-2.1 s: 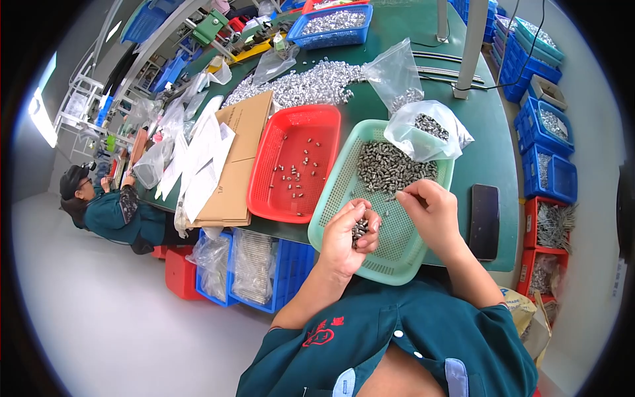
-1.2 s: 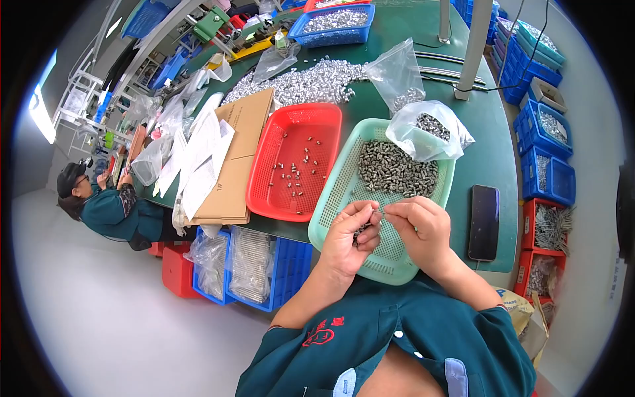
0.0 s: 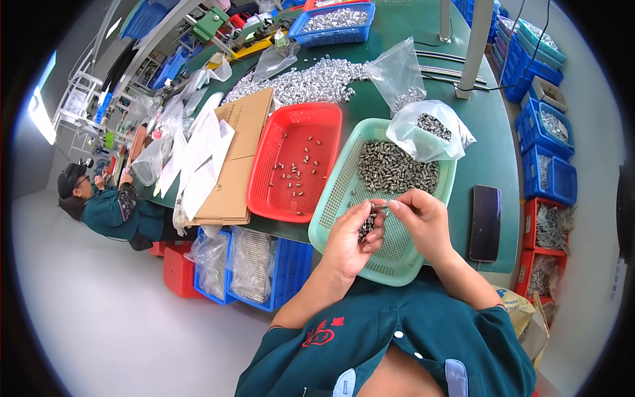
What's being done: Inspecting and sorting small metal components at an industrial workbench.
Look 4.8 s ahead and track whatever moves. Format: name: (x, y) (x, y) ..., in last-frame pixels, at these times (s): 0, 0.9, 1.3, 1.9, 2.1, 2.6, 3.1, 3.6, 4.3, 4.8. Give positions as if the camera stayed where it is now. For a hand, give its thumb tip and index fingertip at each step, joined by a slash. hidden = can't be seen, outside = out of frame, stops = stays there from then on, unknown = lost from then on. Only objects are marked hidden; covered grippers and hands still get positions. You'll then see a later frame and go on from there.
thin metal gauge pin: (385, 206) (380, 208) (387, 202) (399, 210) (395, 207) (388, 212) (383, 210) (388, 210) (387, 211) (383, 216)
left hand: (364, 204)/(381, 204) (366, 204)/(383, 205) (361, 203)/(378, 205) (384, 212)/(393, 215) (382, 209)/(395, 213) (373, 208)/(390, 206) (362, 200)/(386, 203) (365, 209)/(381, 205) (367, 211)/(372, 211) (369, 213)/(373, 212)
right hand: (392, 205)/(398, 208) (389, 210)/(397, 214) (396, 197)/(407, 212) (404, 204)/(418, 212) (401, 203)/(411, 209) (399, 213)/(405, 212) (394, 207)/(395, 214) (399, 205)/(399, 212) (398, 206)/(397, 210) (394, 210)/(399, 212)

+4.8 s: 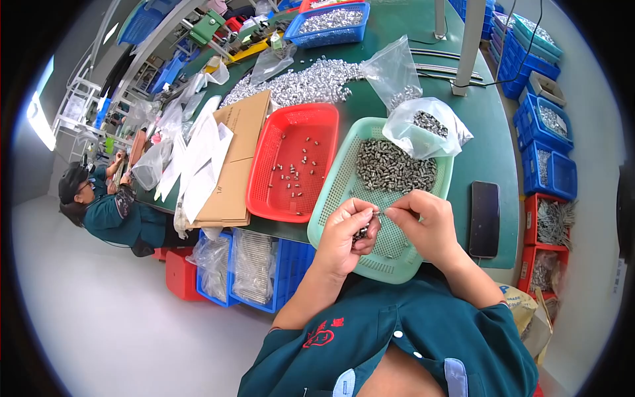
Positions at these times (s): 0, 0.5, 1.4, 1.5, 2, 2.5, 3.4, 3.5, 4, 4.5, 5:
handful of small metal parts: (360, 233) (359, 228) (365, 232) (365, 231) (365, 234) (363, 229) (365, 232) (367, 233) (363, 228) (383, 223) (379, 227)
thin metal gauge pin: (382, 213) (382, 204) (383, 214) (379, 215) (387, 208) (383, 210) (378, 214) (380, 212) (388, 204) (396, 203) (396, 196)
left hand: (367, 211)/(372, 210) (360, 204)/(373, 204) (369, 205)/(373, 213) (366, 204)/(372, 211) (368, 206)/(374, 221) (364, 207)/(379, 212) (368, 206)/(385, 199) (369, 204)/(387, 200) (364, 207)/(383, 199) (377, 200)/(393, 193) (374, 200)/(393, 190)
right hand: (392, 208)/(397, 209) (393, 197)/(394, 208) (389, 206)/(393, 220) (386, 206)/(391, 221) (395, 196)/(409, 214) (403, 198)/(412, 202) (384, 209)/(385, 215) (383, 206)/(385, 215) (397, 198)/(398, 207) (403, 203)/(405, 207) (404, 191)/(404, 202)

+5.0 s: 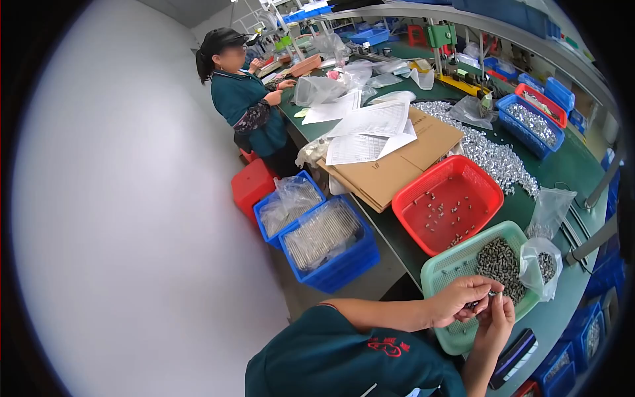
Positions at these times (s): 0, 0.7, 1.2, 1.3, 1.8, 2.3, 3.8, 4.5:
handful of small metal parts: (471, 304) (468, 302) (465, 303) (464, 301) (452, 284) (453, 291) (465, 301) (454, 290)
thin metal gauge pin: (493, 294) (491, 291) (489, 288) (488, 288) (483, 286) (481, 288) (493, 289) (495, 287)
left hand: (487, 284)/(499, 288) (484, 282)/(494, 287) (482, 282)/(493, 285) (480, 278)/(489, 282) (461, 271)/(471, 273) (466, 281)/(475, 283) (485, 284)/(480, 291) (468, 275)/(473, 281)
right hand: (501, 295)/(494, 302) (494, 291)/(486, 294) (491, 289)/(486, 293) (494, 289)/(490, 293) (493, 288)/(490, 292) (491, 290)/(488, 294) (503, 288)/(499, 295) (501, 289)/(501, 290)

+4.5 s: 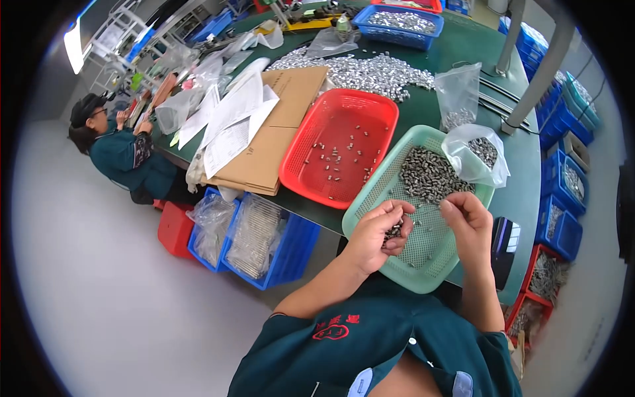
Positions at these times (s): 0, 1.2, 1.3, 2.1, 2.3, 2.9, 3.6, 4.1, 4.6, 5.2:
handful of small metal parts: (393, 231) (397, 234) (396, 234) (399, 235) (400, 235) (405, 240) (394, 230) (398, 231) (397, 238) (401, 236)
thin metal gauge pin: (437, 206) (421, 218) (423, 218) (420, 223) (424, 215) (421, 221) (431, 215) (435, 216) (429, 222) (431, 223)
left hand: (400, 209)/(409, 211) (402, 206)/(419, 209) (400, 205)/(418, 209) (401, 204)/(423, 211) (404, 206)/(424, 211) (411, 207)/(427, 211) (400, 210)/(410, 210) (405, 209)/(411, 212) (406, 209)/(414, 212) (410, 212)/(417, 215)
right hand: (445, 205)/(446, 205) (435, 210)/(431, 219) (435, 211)/(432, 219) (430, 220)/(434, 221) (431, 216)/(432, 221) (430, 222)/(435, 224) (443, 209)/(444, 218) (443, 214)/(448, 218) (438, 217)/(444, 220) (440, 223)/(447, 224)

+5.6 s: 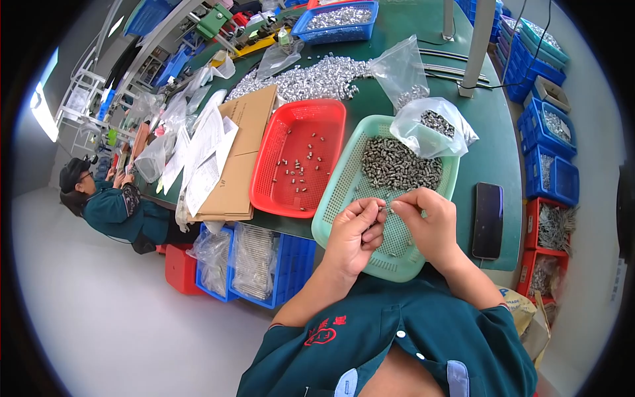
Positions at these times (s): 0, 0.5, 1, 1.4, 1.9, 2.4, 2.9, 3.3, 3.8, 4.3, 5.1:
handful of small metal parts: (367, 231) (363, 229) (366, 230) (367, 230) (365, 227) (363, 223) (358, 225) (364, 227) (364, 227) (380, 232) (362, 230)
thin metal gauge pin: (387, 208) (385, 204) (388, 208) (389, 209) (386, 205) (396, 196) (400, 198) (394, 208) (382, 205) (384, 206) (387, 207)
left hand: (371, 204)/(379, 204) (363, 199)/(376, 199) (366, 200)/(374, 206) (372, 202)/(374, 207) (366, 199)/(376, 205) (359, 203)/(370, 203) (360, 204)/(366, 198) (365, 203)/(383, 201) (368, 201)/(387, 196) (380, 206)/(397, 199) (361, 199)/(383, 188)
right hand: (396, 206)/(403, 206) (400, 195)/(399, 203) (398, 201)/(405, 205) (399, 201)/(404, 205) (398, 193)/(400, 205) (407, 188)/(412, 198) (407, 196)/(414, 196) (399, 202)/(403, 206) (394, 205)/(401, 203) (398, 210)/(404, 215) (395, 199)/(395, 207)

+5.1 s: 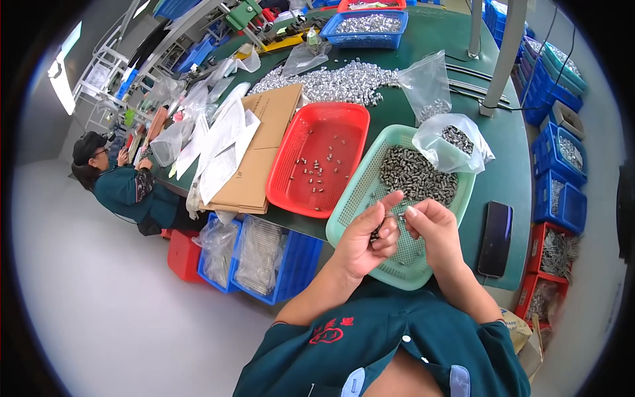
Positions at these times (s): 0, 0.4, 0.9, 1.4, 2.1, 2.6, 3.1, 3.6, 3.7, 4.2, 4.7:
thin metal gauge pin: (401, 215) (407, 211) (409, 215) (404, 215) (404, 213) (400, 210) (409, 219) (414, 219) (414, 217) (414, 212) (401, 218)
left hand: (377, 205)/(399, 196) (384, 204)/(403, 195) (386, 204)/(406, 195) (381, 204)/(400, 195) (388, 207)/(402, 197) (384, 209)/(395, 202) (392, 222)/(398, 230) (396, 226)/(400, 236) (395, 227)/(398, 238) (386, 215)/(395, 214) (388, 214)/(393, 213)
right hand: (410, 208)/(409, 216) (416, 207)/(415, 215) (418, 209)/(417, 217) (413, 211)/(413, 217) (414, 207)/(412, 216) (415, 203)/(414, 216) (416, 208)/(418, 216) (422, 206)/(425, 215) (431, 198)/(434, 206) (422, 208)/(427, 212) (411, 217)/(418, 217)

